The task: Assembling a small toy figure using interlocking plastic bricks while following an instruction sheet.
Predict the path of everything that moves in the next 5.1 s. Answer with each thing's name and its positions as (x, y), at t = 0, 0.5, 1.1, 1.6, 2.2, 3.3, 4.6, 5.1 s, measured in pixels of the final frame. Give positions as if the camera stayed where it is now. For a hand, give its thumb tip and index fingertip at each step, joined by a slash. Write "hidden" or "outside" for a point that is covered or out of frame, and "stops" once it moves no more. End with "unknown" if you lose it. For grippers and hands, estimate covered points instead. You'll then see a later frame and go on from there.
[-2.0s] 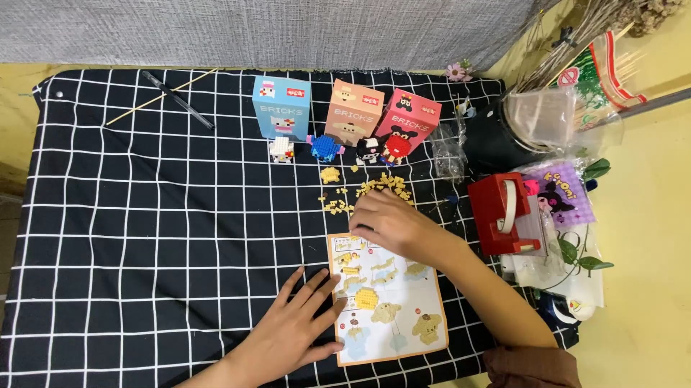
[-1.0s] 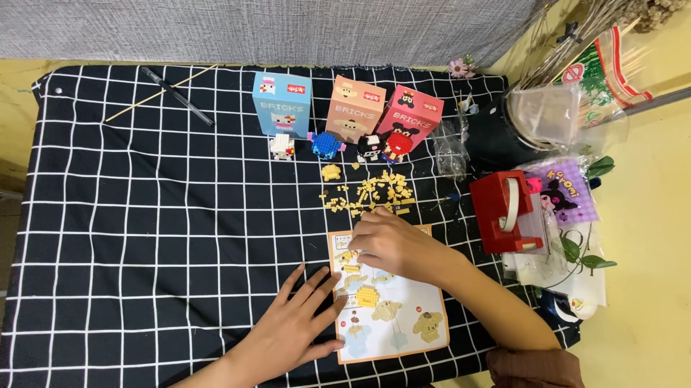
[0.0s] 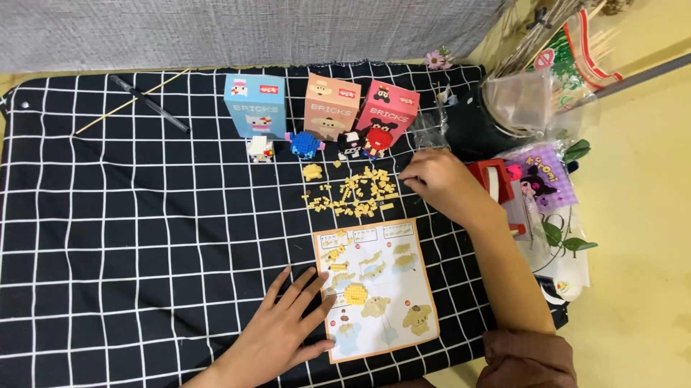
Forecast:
right hand: (404, 182)/(402, 182) (390, 177)/(379, 170) (388, 175)/(379, 172) (382, 179)/(366, 175) (387, 175)/(372, 168) (366, 183)/(365, 179) (363, 300)/(359, 304) unknown

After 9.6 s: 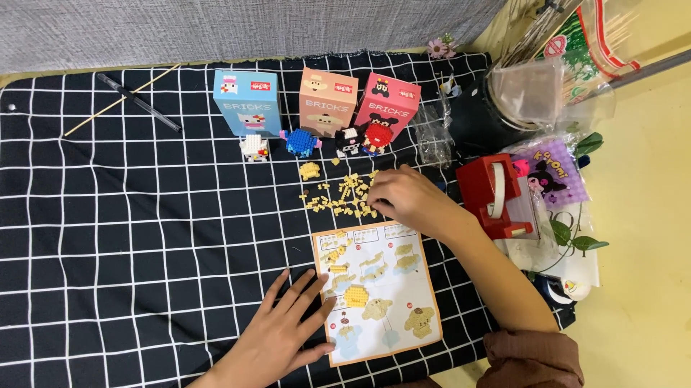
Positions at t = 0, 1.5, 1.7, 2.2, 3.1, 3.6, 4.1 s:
right hand: (372, 207)/(373, 212) (361, 201)/(362, 203) (360, 199)/(352, 196) (360, 198)/(331, 181) (354, 208)/(330, 199) stops

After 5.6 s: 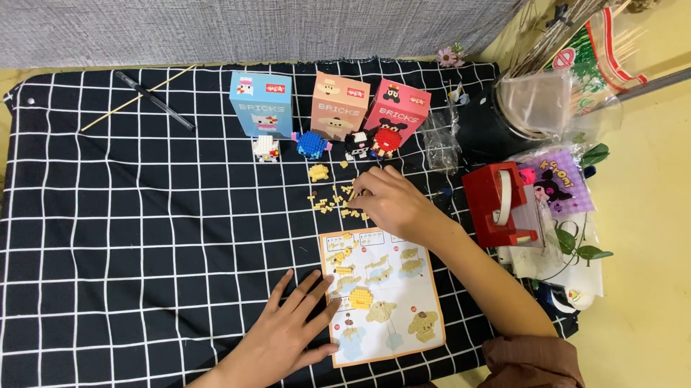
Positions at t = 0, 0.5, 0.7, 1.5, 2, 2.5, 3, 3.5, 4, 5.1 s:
right hand: (365, 208)/(349, 204) (369, 210)/(352, 208) (370, 212)/(354, 211) (409, 288)/(417, 291) (386, 261)/(378, 253) (413, 207)/(404, 195) (415, 196)/(405, 173) (407, 200)/(390, 175) (405, 202)/(384, 182) (387, 207)/(379, 195)

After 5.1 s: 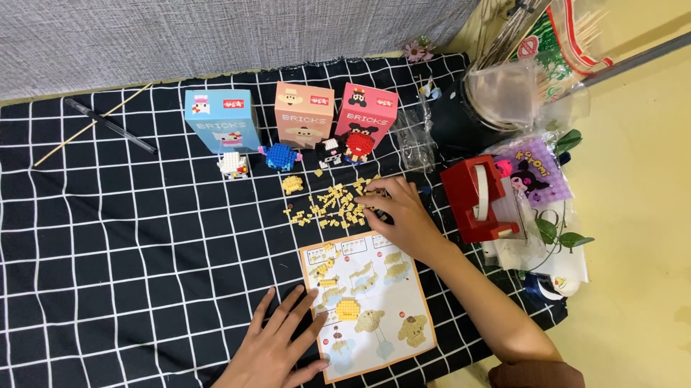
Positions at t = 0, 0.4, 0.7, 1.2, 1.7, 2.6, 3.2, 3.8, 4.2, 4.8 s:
small square yellow brick: (318, 172) (318, 172) (318, 172) (318, 172) (318, 172) (320, 173) (349, 216) (361, 211) (362, 222) (362, 237)
right hand: (366, 214)/(357, 203) (365, 216)/(366, 212) (366, 214)/(366, 214) (357, 220)/(359, 215) (346, 217)/(342, 208) (343, 188)/(313, 179) (355, 223)/(348, 217) (370, 220)/(359, 205) (368, 226)/(360, 217) (365, 242)/(360, 237)

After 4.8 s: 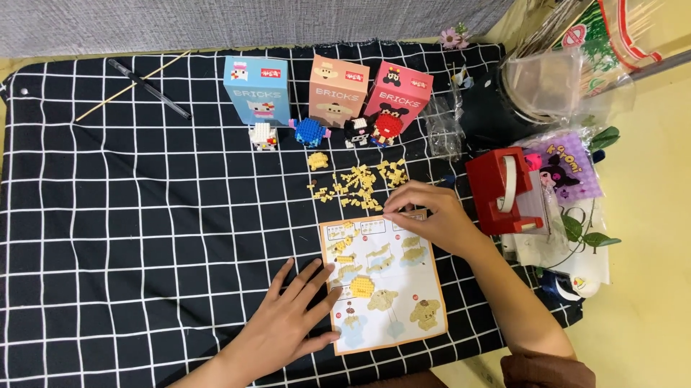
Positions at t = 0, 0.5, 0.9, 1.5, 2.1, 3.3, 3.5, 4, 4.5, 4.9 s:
small square yellow brick: (384, 214) (361, 246) (355, 246) hidden hidden hidden hidden hidden hidden hidden
right hand: (387, 220)/(383, 215) (369, 254)/(360, 250) (364, 254)/(352, 248) (372, 256)/(357, 248) (404, 199)/(395, 187) (401, 187)/(396, 176) (400, 183)/(394, 171) (389, 187)/(388, 182) (420, 167)/(414, 155) (400, 166)/(391, 159)

